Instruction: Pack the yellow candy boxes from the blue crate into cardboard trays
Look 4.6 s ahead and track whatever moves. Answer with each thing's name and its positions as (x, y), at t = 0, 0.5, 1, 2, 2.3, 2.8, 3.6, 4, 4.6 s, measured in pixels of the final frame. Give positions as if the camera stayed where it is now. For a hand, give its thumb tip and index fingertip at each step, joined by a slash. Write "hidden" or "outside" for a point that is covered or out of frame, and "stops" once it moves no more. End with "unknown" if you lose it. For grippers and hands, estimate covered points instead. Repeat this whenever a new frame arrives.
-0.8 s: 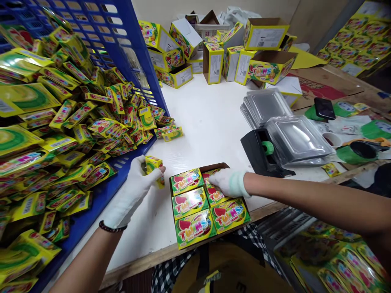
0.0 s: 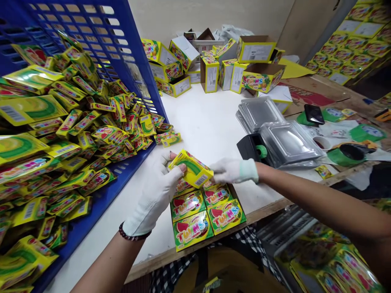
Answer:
yellow candy box: (191, 168) (226, 176) (217, 171) (205, 177) (205, 176) (206, 176) (206, 175) (206, 174) hidden
left hand: (188, 165)/(180, 159) (209, 171)/(205, 163) (200, 190)/(204, 187) (199, 189)/(199, 189) (199, 188)/(200, 188) (199, 187)/(199, 188) (199, 187)/(200, 187) (198, 187)/(200, 187) (219, 189)/(226, 180)

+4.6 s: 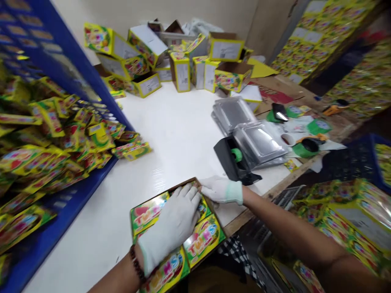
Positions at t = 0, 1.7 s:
cardboard tray of candy boxes: (177, 234) (180, 246)
left hand: (195, 209)/(202, 196) outside

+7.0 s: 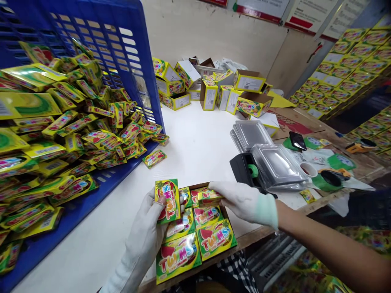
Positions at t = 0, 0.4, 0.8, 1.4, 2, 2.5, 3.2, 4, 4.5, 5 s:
yellow candy box: (209, 195) (197, 208) (196, 212) (197, 208) (208, 186) (203, 195) hidden hidden hidden hidden
yellow candy box: (167, 200) (174, 193) (175, 193) (176, 191) (179, 195) (173, 196) (198, 186) (202, 190) (209, 191) (212, 191)
left hand: (169, 194)/(171, 191) (188, 206)/(183, 184) (189, 207)/(186, 187) (191, 203)/(185, 186) (179, 190)/(182, 188) (172, 202)/(176, 199) (200, 187)/(198, 181) (218, 215)/(215, 217) (210, 207)/(210, 204) (211, 202)/(213, 198)
right hand: (218, 202)/(207, 194) (214, 214)/(209, 205) (221, 216)/(211, 215) (222, 214)/(212, 212) (217, 186)/(210, 180) (206, 209)/(205, 208) (208, 180)/(200, 165) (210, 183)/(205, 185) (213, 185)/(208, 182) (215, 184)/(210, 181)

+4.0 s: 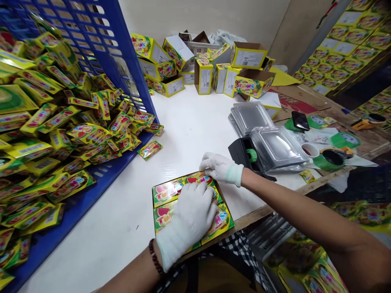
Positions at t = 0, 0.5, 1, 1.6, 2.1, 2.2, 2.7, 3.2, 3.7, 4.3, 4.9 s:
yellow candy box: (197, 178) (204, 179) (208, 179) (199, 182) (199, 182) hidden hidden hidden hidden hidden hidden
yellow candy box: (150, 149) (150, 149) (150, 149) (147, 146) (184, 150) (197, 159) (197, 182) (198, 183) (198, 183) hidden hidden
yellow candy box: hidden hidden hidden hidden hidden hidden hidden (121, 129) (158, 150) (199, 180) (197, 182)
left hand: (214, 203)/(211, 204) (206, 195)/(205, 191) (207, 190)/(209, 185) (168, 157)/(168, 155) (185, 163)/(173, 141) (196, 176)/(183, 151) (148, 172)/(145, 164) (134, 146)/(134, 141) (147, 155)/(148, 146) (173, 176)/(173, 170) (187, 185)/(186, 176)
right hand: (205, 171)/(201, 173) (209, 172)/(203, 170) (211, 172)/(206, 169) (210, 181)/(204, 175) (199, 162)/(197, 151) (197, 166)/(192, 152) (204, 196)/(200, 194) (208, 197)/(200, 197) (202, 152)/(195, 145) (202, 170)/(196, 170) (192, 173)/(197, 181)

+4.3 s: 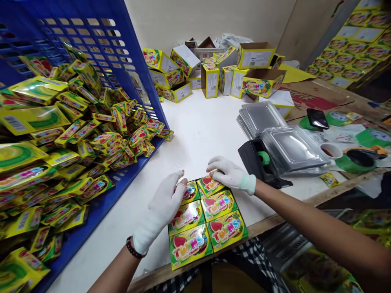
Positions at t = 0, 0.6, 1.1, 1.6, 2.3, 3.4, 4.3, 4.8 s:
clear plastic lid: (293, 148) (293, 148) (293, 148) (293, 148) (296, 144) (286, 145) (205, 218) (203, 218)
left hand: (185, 181)/(185, 174) (199, 189)/(197, 180) (200, 184)/(197, 185) (217, 225)/(216, 197) (217, 241)/(220, 214) (199, 218)/(202, 188) (178, 195)/(177, 187) (235, 197)/(233, 183)
right hand: (213, 174)/(207, 174) (203, 177)/(209, 185) (213, 175)/(208, 173) (217, 189)/(213, 171) (275, 150)/(273, 143) (285, 142)/(284, 144) (220, 176)/(215, 179) (246, 230)/(235, 217)

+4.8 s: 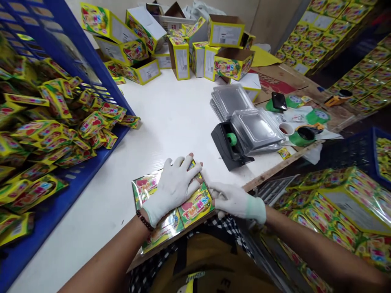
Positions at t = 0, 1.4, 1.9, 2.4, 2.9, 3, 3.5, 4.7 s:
cardboard tray of candy boxes: (173, 203) (173, 203) (173, 203) (174, 195) (177, 166) (176, 166) (177, 170) (179, 161)
yellow candy box: hidden hidden hidden (181, 167) (183, 144) (183, 145) (181, 147) hidden
clear plastic lid: (173, 203) (174, 203) (174, 203) (174, 193) (177, 164) (176, 165) (177, 168) (179, 160)
left hand: (202, 180)/(202, 167) (207, 193)/(202, 166) (201, 183)/(204, 167) (164, 232)/(181, 221) (175, 201)/(183, 199) (173, 204)/(180, 203) (171, 206)/(177, 208) (152, 174)/(156, 165)
right hand: (212, 206)/(203, 197) (224, 186)/(225, 187) (202, 187)/(204, 186) (256, 152)/(251, 154) (257, 167)/(256, 170) (252, 171)/(253, 174) (211, 196)/(214, 199) (167, 153)/(164, 142)

